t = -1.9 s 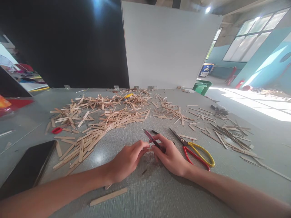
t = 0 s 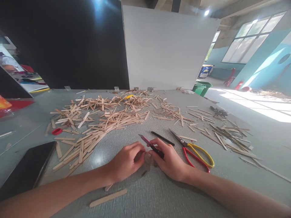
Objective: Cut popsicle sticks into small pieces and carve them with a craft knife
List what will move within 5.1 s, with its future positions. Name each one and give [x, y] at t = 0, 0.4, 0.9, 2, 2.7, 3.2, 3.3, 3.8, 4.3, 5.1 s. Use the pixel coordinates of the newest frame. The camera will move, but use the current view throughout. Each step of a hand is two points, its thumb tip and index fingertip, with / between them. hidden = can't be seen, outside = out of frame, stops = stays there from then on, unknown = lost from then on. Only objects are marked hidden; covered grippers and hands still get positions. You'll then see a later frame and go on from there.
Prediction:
craft knife with dark red handle: [151, 145] [151, 145] [154, 140] [150, 146] [150, 143] [158, 141] [158, 141] [158, 140] [157, 142] [155, 144]
notched wooden popsicle stick: [147, 151] [147, 151] [146, 144] [137, 134] [136, 131] [148, 148] [149, 147] [150, 147] [149, 150] [149, 149]
left hand: [142, 153]/[146, 156] [142, 152]/[146, 157] [145, 148]/[144, 151] [140, 140]/[141, 136] [139, 136]/[141, 130] [143, 149]/[151, 149] [144, 149]/[151, 148] [145, 150]/[150, 149] [146, 152]/[149, 154] [144, 152]/[150, 149]
right hand: [150, 151]/[148, 148] [151, 150]/[149, 148] [156, 145]/[153, 140] [153, 151]/[146, 141] [154, 147]/[146, 139] [154, 143]/[157, 151] [154, 143]/[160, 151] [155, 143]/[161, 152] [154, 145]/[159, 153] [153, 147]/[160, 154]

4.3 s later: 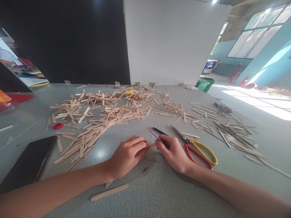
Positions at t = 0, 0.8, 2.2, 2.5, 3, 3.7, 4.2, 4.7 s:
craft knife with dark red handle: [159, 139] [157, 140] [157, 142] [157, 142] [159, 139] [157, 143] [161, 137] [163, 149]
notched wooden popsicle stick: [151, 146] [151, 146] [152, 145] [152, 145] [148, 141] [148, 143] [150, 141] [135, 126]
left hand: [148, 148]/[150, 150] [146, 148]/[152, 145] [147, 148]/[156, 146] [146, 148]/[155, 146] [143, 142]/[147, 141] [144, 141]/[147, 143] [145, 142]/[148, 145] [135, 138]/[141, 125]
right hand: [156, 141]/[161, 149] [155, 143]/[162, 151] [155, 145]/[161, 151] [155, 145]/[162, 151] [154, 141]/[159, 148] [152, 144]/[159, 153] [157, 140]/[159, 146] [166, 153]/[155, 137]

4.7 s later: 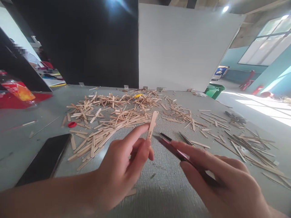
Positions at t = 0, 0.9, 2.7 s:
craft knife with dark red handle: [182, 157] [180, 139] [176, 215]
notched wooden popsicle stick: [151, 131] [149, 126] [161, 136]
scissors with red and yellow handles: [193, 146] hidden [198, 152]
left hand: [151, 143]/[156, 130] [146, 134]/[152, 131] [178, 147]/[171, 126]
right hand: [181, 161]/[172, 144] [183, 145]/[171, 139] [217, 164]/[205, 159]

